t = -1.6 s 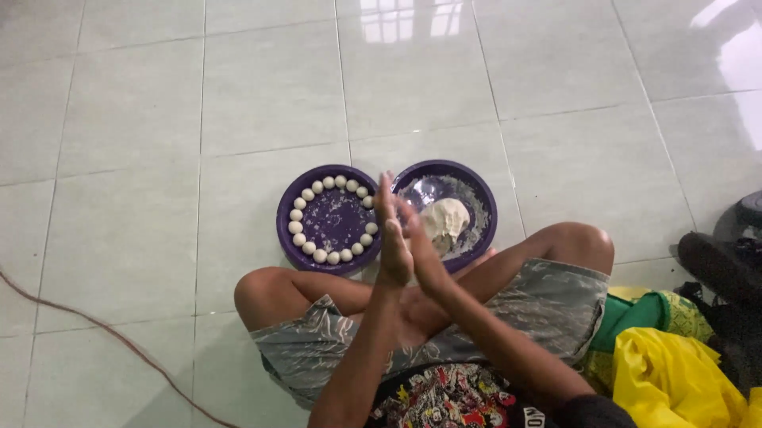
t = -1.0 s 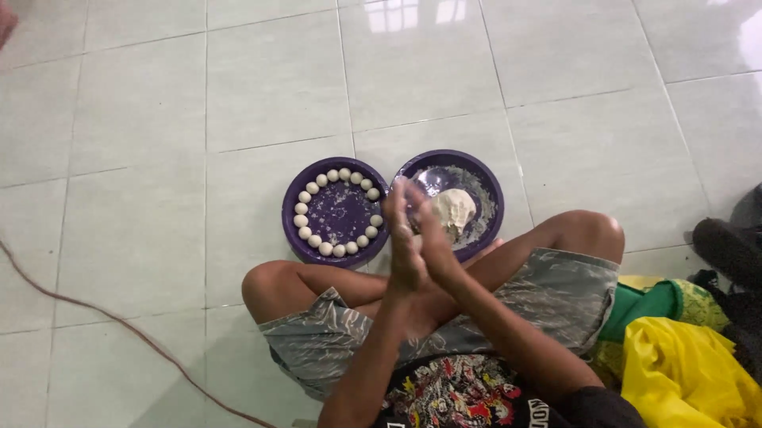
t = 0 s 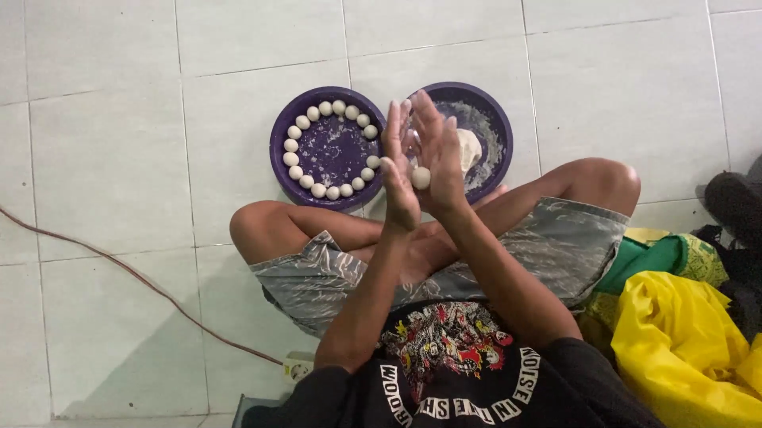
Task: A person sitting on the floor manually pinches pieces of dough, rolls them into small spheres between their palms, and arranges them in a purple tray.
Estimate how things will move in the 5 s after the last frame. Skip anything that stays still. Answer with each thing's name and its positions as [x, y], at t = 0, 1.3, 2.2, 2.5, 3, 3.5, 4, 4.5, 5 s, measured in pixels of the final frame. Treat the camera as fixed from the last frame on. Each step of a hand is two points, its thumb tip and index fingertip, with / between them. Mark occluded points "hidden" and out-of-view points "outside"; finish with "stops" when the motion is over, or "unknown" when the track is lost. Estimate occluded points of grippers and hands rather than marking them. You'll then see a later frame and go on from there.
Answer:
small white dough ball: [420, 177] [422, 193] [429, 194] [432, 194] [421, 196] [410, 198] [421, 173] [365, 140] [378, 136]
left hand: [373, 163]/[384, 95] [409, 183]/[402, 129] [403, 168]/[397, 119] [416, 177]/[411, 127] [413, 178]/[410, 133] [385, 166]/[385, 120] [432, 190]/[417, 139] [366, 144]/[371, 138] [370, 148]/[371, 133]
right hand: [457, 122]/[422, 91] [435, 145]/[417, 118] [438, 156]/[421, 125] [452, 138]/[435, 106] [414, 162]/[402, 134] [456, 116]/[438, 87] [475, 98]/[453, 79] [439, 128]/[416, 122] [433, 131]/[410, 126]

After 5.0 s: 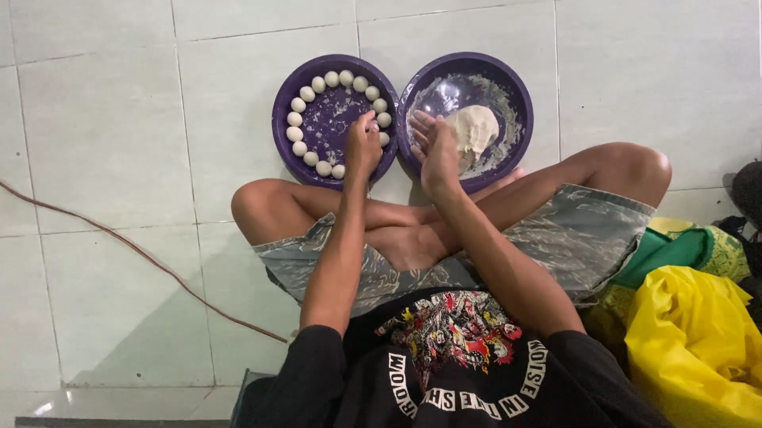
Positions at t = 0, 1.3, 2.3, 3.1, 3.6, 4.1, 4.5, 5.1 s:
large lump of white dough: [472, 131] [472, 131] [458, 141] [466, 133] stops
left hand: [375, 130]/[376, 113] [389, 147]/[379, 136] [424, 155]/[422, 128] [436, 154]/[435, 137] [429, 160]/[442, 145] [434, 162]/[440, 148] [438, 163]/[437, 144] [431, 157]/[441, 151]
right hand: [442, 115]/[418, 108] [432, 125]/[418, 119] [454, 137]/[453, 114] [441, 154]/[450, 155] [448, 161]/[450, 164] [443, 154]/[443, 157] [448, 155]/[443, 152] [438, 159]/[444, 158]

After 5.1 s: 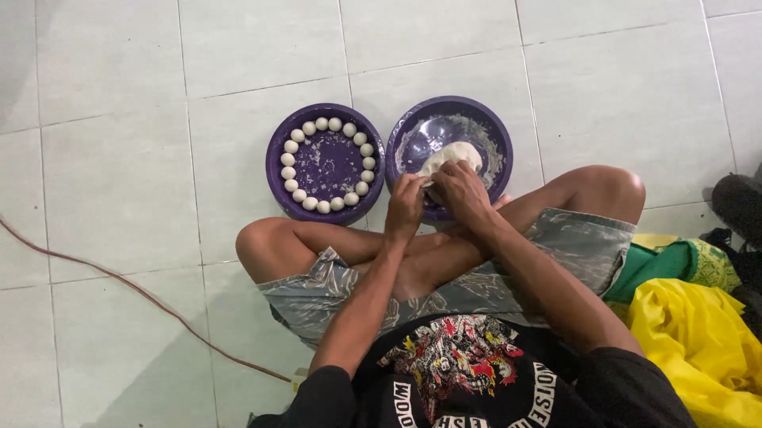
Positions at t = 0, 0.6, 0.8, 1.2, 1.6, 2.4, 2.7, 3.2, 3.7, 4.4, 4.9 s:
small white dough ball: hidden hidden hidden hidden hidden [404, 175] [407, 170] hidden hidden [421, 178] [408, 174]
left hand: [422, 184]/[431, 179] [430, 195]/[428, 177] [424, 189]/[423, 180] [412, 182]/[420, 171] [426, 188]/[409, 179] [409, 171]/[412, 173] [402, 163]/[412, 144] [417, 153]/[408, 122] [415, 153]/[410, 122] [417, 146]/[419, 118] [362, 150]/[393, 149]
right hand: [431, 186]/[437, 185] [432, 187]/[437, 186] [428, 188]/[433, 182] [430, 187]/[433, 185] [431, 187]/[435, 186] [430, 185]/[429, 174] [430, 170]/[426, 157] [423, 153]/[409, 144] [434, 154]/[419, 135] [453, 130]/[422, 101] [429, 161]/[430, 154]

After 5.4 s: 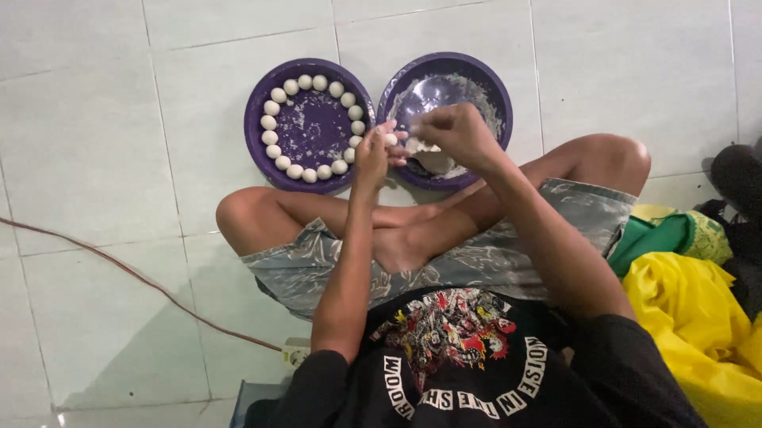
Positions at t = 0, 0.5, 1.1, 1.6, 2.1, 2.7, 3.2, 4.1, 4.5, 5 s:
small white dough ball: [391, 139] [397, 121] [405, 132] [403, 134] hidden hidden hidden [427, 175] stops
left hand: [374, 129]/[391, 123] [396, 115]/[401, 90] [404, 131]/[411, 104] [381, 119]/[382, 87] [386, 113]/[390, 78] [398, 137]/[396, 99] [390, 150]/[386, 97] [415, 172]/[400, 105] [392, 159]/[382, 84] [391, 168]/[378, 92]
right hand: [417, 132]/[414, 132] [402, 118]/[405, 107] [413, 122]/[415, 125] [416, 126]/[411, 139] [408, 133]/[397, 115] [417, 132]/[403, 106] [446, 118]/[430, 84] [430, 143]/[420, 104] [415, 146]/[397, 114] [456, 118]/[439, 77]

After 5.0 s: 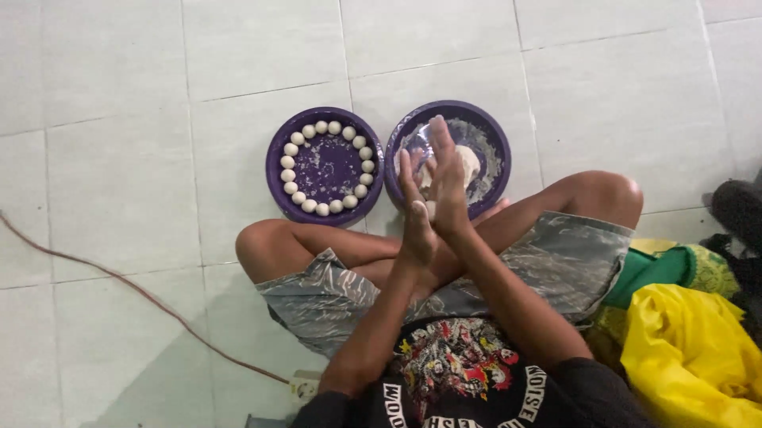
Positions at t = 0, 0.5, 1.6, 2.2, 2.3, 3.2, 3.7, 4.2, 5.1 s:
left hand: [398, 199]/[387, 133] [392, 174]/[377, 126] [430, 207]/[412, 156] [397, 202]/[386, 146] [422, 186]/[397, 139] [400, 193]/[392, 136] [416, 187]/[405, 133] [408, 197]/[399, 147] [401, 183]/[399, 143]
right hand: [457, 156]/[442, 120] [441, 172]/[421, 135] [454, 172]/[434, 133] [445, 177]/[425, 134] [439, 178]/[419, 138] [450, 168]/[429, 125] [458, 161]/[448, 123] [460, 163]/[450, 127] [434, 164]/[420, 131]

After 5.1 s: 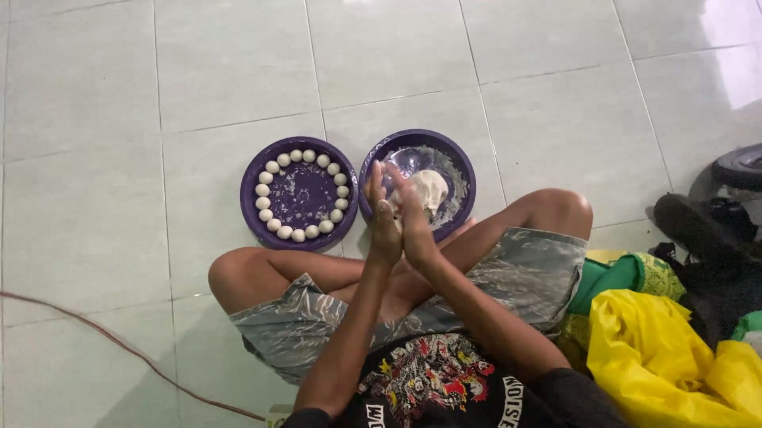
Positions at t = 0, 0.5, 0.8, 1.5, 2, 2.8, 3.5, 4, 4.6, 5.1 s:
small white dough ball: hidden hidden hidden hidden hidden [418, 213] [409, 214] [410, 222] [411, 230] hidden
left hand: [381, 203]/[377, 166] [404, 209]/[399, 153] [409, 217]/[400, 164] [383, 203]/[376, 157] [407, 220]/[393, 170] [401, 221]/[394, 168] [387, 212]/[387, 152] [390, 213]/[386, 166] [391, 217]/[391, 167] [382, 214]/[378, 169]
right hand: [411, 183]/[396, 154] [415, 180]/[398, 155] [416, 176]/[398, 152] [402, 184]/[385, 159] [406, 177]/[386, 156] [441, 173]/[410, 141] [425, 188]/[401, 153] [404, 209]/[388, 180] [404, 212]/[389, 183] [406, 202]/[391, 174]

